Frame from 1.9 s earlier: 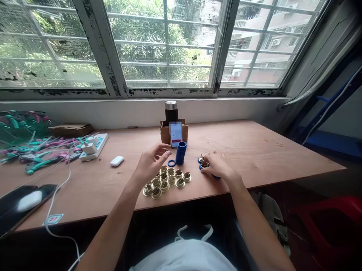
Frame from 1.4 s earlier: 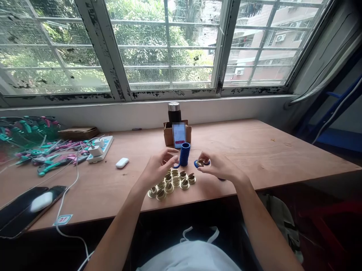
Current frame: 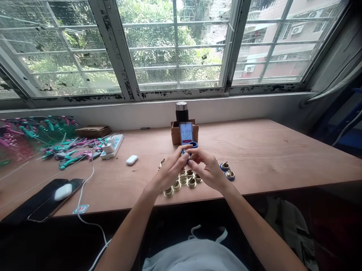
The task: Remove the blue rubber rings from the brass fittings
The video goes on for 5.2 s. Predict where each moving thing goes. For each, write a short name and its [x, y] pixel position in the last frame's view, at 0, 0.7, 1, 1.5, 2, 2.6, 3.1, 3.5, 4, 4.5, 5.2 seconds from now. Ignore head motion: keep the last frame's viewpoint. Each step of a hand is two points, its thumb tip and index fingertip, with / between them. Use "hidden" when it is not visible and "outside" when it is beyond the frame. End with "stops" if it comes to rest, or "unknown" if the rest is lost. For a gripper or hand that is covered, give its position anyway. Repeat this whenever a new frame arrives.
left hand: [188, 153]/[194, 147] [186, 162]/[195, 155] [188, 159]/[195, 153] [189, 164]/[195, 157] [189, 165]/[198, 155] [190, 157]/[194, 151] [189, 161]/[197, 152] [185, 163]/[196, 154] [186, 159]/[195, 148] [187, 160]/[197, 149] [188, 160]/[193, 152]
right hand: [189, 161]/[185, 156] [186, 166]/[184, 165] [187, 165]/[185, 164] [187, 161]/[186, 165] [187, 160]/[188, 165] [188, 163]/[186, 164] [188, 166]/[188, 166] [188, 165]/[186, 164] [189, 158]/[187, 163] [189, 156]/[189, 163] [185, 165]/[185, 164]

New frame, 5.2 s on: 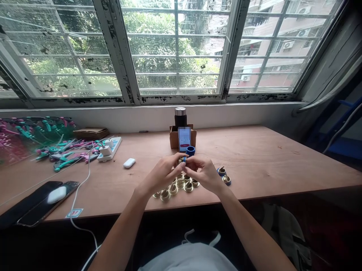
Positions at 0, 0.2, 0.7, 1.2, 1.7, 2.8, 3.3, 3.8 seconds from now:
brass fitting: [182, 160] [181, 162] [183, 163] [183, 158] [183, 158] [186, 158] [187, 158] [187, 165]
blue rubber ring: [184, 160] [183, 161] [181, 163] [185, 158] [185, 157] [182, 159] [178, 161] [174, 164]
left hand: [186, 163]/[191, 156] [183, 164]/[192, 159] [181, 169]/[191, 159] [185, 166]/[193, 153] [187, 162]/[192, 155] [182, 156]/[188, 154] [185, 156]/[187, 159] [189, 162]/[188, 160]
right hand: [183, 168]/[183, 168] [181, 170]/[182, 170] [182, 172]/[183, 171] [188, 163]/[184, 164] [185, 167]/[183, 167] [186, 163]/[188, 164] [186, 165]/[192, 154] [184, 169]/[184, 161]

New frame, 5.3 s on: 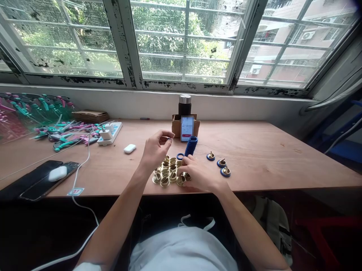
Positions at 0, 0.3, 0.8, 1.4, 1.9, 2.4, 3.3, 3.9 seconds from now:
blue rubber ring: hidden hidden hidden [189, 151] [189, 148] [186, 146] [192, 137] [191, 137]
left hand: [173, 139]/[175, 136] [174, 140]/[175, 136] [173, 140]/[177, 137] [191, 150]/[190, 142] [189, 145]/[189, 146] [189, 149]/[188, 143] [173, 142]/[177, 137] [172, 142]/[176, 136]
right hand: [183, 185]/[179, 178] [181, 185]/[179, 181] [182, 185]/[179, 178] [185, 157]/[186, 147] [189, 151]/[190, 148] [188, 154]/[188, 152] [193, 141]/[195, 135] [193, 141]/[193, 134]

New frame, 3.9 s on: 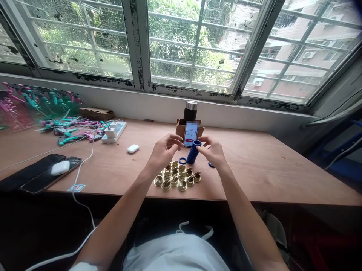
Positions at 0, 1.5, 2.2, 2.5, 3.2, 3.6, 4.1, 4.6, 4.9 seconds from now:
brass fitting: hidden [213, 161] [211, 160] [209, 157] [201, 150] [194, 149] [193, 151] stops
blue rubber ring: [211, 165] [211, 163] [209, 162] [208, 159] [200, 152] [194, 150] stops
left hand: [178, 145]/[183, 140] [181, 145]/[184, 141] [184, 147]/[187, 145] [185, 147]/[188, 146] [200, 157]/[205, 161] [196, 152]/[201, 149] [195, 153]/[201, 150] [197, 155]/[202, 143] [194, 159]/[201, 148]
right hand: [198, 146]/[198, 139] [208, 165]/[209, 158] [208, 165]/[206, 160] [206, 157]/[205, 155] [202, 155]/[204, 153] [192, 160]/[193, 155] [194, 159]/[191, 152] stops

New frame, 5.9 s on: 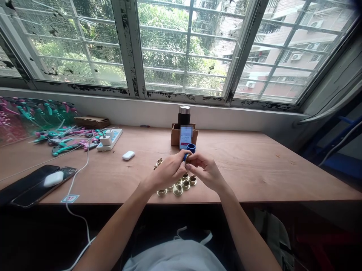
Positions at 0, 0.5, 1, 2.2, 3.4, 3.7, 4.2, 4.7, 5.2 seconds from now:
left hand: [185, 164]/[194, 156] [187, 167]/[194, 156] [189, 166]/[195, 157] [190, 164]/[196, 156] [186, 166]/[197, 158] [186, 160]/[195, 156] [186, 164]/[196, 155] [187, 161]/[195, 153] [189, 162]/[195, 148]
right hand: [186, 166]/[187, 164] [187, 164]/[188, 164] [187, 164]/[189, 166] [191, 164]/[190, 166] [187, 168]/[188, 169] [190, 165]/[189, 167] [188, 166]/[189, 167] [190, 162]/[186, 163] [189, 158]/[186, 160]

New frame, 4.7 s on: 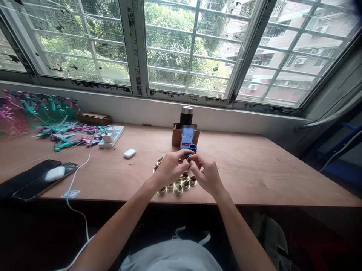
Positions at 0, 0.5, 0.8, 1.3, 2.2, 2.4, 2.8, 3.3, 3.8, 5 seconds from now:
blue rubber ring: [189, 157] [190, 154] [190, 155] [187, 160] [186, 163] [185, 161] [185, 162] [185, 163] [186, 161] [190, 156]
left hand: [188, 161]/[197, 153] [190, 162]/[198, 148] [189, 158]/[196, 150] [187, 164]/[198, 158] [186, 156]/[194, 155] [186, 158]/[192, 155] [184, 161]/[194, 156] [186, 158]/[196, 160] [187, 156]/[196, 157] [191, 162]/[196, 154]
right hand: [191, 162]/[188, 163] [191, 158]/[188, 160] [187, 162]/[185, 164] [186, 167]/[186, 170] [188, 168]/[185, 169] [187, 167]/[184, 166] [184, 165]/[185, 167] [187, 167]/[186, 169] [187, 168]/[186, 167] [190, 161]/[185, 161]

